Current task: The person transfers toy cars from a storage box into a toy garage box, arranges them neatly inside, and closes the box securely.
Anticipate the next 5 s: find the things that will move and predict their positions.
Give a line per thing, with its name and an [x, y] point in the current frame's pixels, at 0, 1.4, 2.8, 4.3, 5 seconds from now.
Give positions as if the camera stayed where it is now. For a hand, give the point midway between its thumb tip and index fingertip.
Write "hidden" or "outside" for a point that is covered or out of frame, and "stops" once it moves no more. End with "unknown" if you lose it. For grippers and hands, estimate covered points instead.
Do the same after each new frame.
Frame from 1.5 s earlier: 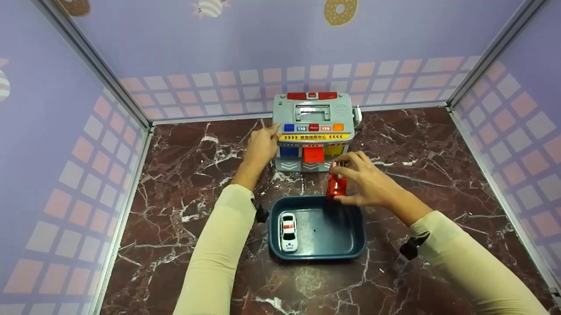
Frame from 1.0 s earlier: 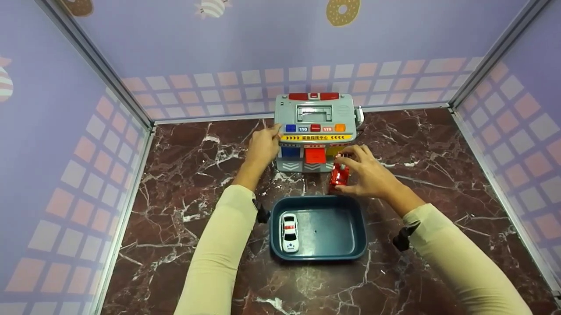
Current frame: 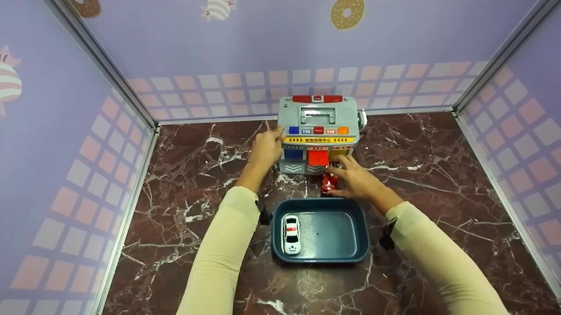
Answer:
red toy car: [330, 181] [323, 181] [316, 174] hidden hidden

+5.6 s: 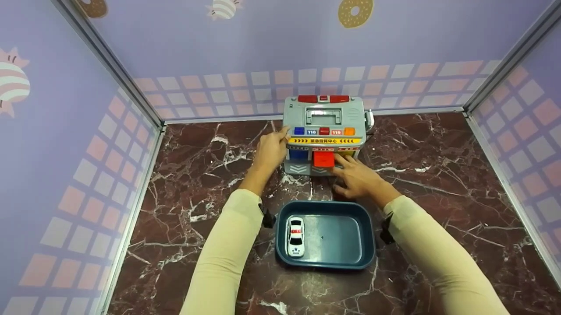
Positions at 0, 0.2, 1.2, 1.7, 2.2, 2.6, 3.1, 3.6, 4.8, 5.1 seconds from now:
right hand: [326, 175] [328, 175] [326, 176] [330, 181] [323, 157] [318, 149] stops

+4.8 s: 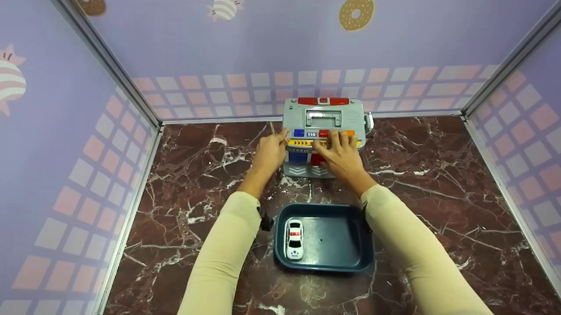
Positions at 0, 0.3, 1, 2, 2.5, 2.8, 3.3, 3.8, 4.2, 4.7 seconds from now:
right hand: [315, 149] [315, 148] [314, 146] [315, 147] [308, 149] [294, 147] [305, 152] [306, 151] [301, 151] [299, 163]

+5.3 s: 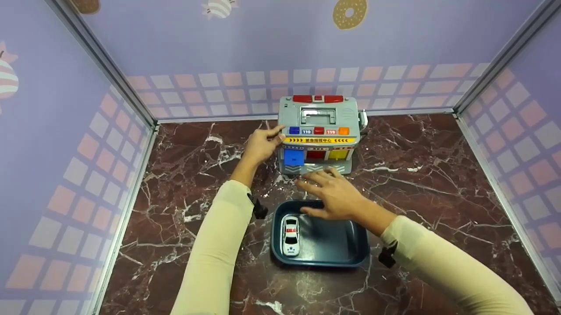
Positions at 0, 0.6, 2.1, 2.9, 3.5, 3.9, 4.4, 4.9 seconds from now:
white toy police car: [290, 235] [290, 235] [291, 236] [296, 231] [301, 224] [305, 215] [312, 201] [315, 191]
right hand: [295, 193] [290, 211] [283, 240] [288, 234] [293, 226] [297, 219] [304, 204] [306, 193]

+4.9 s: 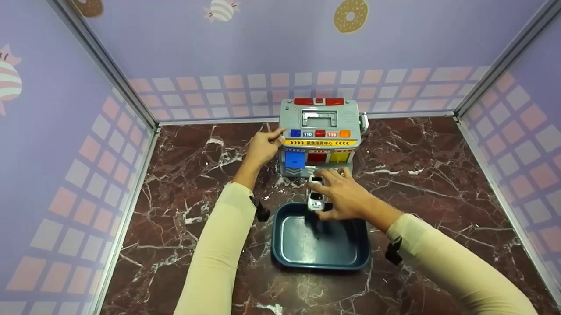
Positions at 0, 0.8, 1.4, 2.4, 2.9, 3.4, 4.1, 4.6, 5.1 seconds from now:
white toy police car: [316, 193] [317, 182] [314, 180] [298, 184] [296, 182] [296, 180] [293, 176] [293, 176] hidden
right hand: [307, 195] [308, 183] [306, 182] [291, 186] [289, 183] [291, 184] [295, 178] stops

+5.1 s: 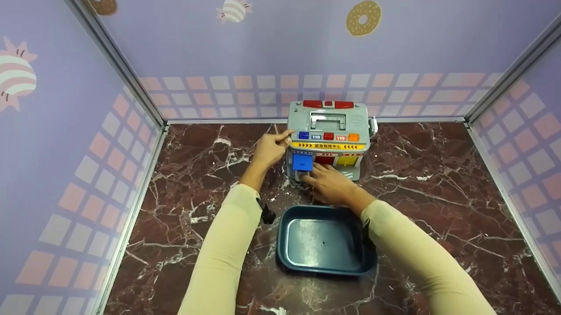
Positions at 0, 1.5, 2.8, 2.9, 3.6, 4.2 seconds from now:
right hand: [301, 183] [305, 177] [315, 172] [316, 169] [297, 153] [295, 154]

